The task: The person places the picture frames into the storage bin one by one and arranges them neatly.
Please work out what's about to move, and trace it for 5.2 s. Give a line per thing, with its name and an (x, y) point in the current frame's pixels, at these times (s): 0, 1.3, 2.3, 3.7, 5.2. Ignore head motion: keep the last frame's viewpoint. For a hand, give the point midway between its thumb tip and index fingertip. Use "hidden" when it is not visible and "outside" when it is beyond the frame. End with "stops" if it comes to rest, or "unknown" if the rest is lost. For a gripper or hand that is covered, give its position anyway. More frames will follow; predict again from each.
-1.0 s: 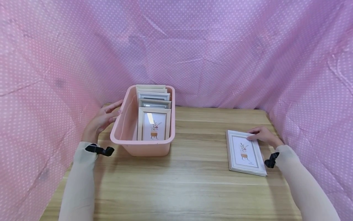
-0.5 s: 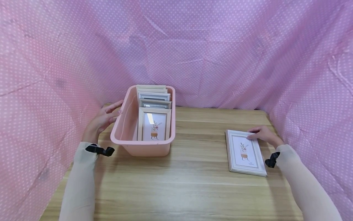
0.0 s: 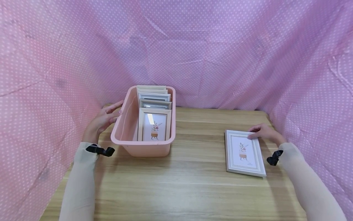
white picture frame with plant print: (244, 153) (242, 148) (233, 139) (224, 130) (211, 110)
right hand: (248, 136) (245, 126) (242, 117) (237, 111) (228, 92)

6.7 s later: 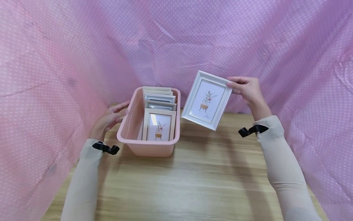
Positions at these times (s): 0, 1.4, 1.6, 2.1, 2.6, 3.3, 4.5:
white picture frame with plant print: (207, 100) (187, 96) (181, 97) (168, 101) (159, 104) (158, 117) (155, 128)
right hand: (227, 80) (204, 70) (198, 71) (183, 76) (174, 81) (171, 98) (165, 114)

